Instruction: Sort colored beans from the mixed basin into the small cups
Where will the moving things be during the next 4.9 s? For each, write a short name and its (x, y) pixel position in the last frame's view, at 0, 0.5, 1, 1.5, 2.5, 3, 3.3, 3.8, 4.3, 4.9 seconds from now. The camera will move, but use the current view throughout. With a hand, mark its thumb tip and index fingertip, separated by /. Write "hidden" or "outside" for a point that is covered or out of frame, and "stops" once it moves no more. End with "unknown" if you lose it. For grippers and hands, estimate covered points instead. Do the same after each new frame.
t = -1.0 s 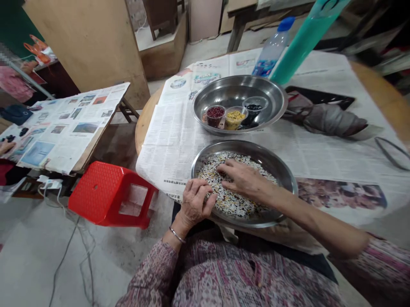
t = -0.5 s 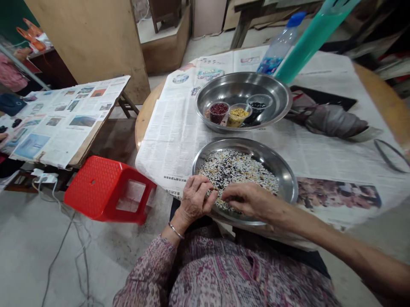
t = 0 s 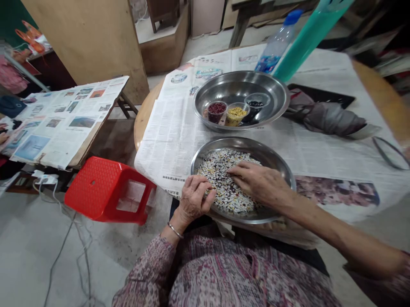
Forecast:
mixed beans and white grains: (231, 181) (231, 182) (232, 181) (232, 181) (232, 181) (236, 181) (235, 184) (238, 176) (238, 178) (237, 181)
right hand: (233, 175)/(229, 177) (231, 174)/(230, 178) (246, 173)/(237, 171) (238, 172)/(237, 178) (232, 175)/(228, 176) (203, 180)/(203, 181) (221, 162)/(215, 164) (221, 198)/(215, 201) unknown

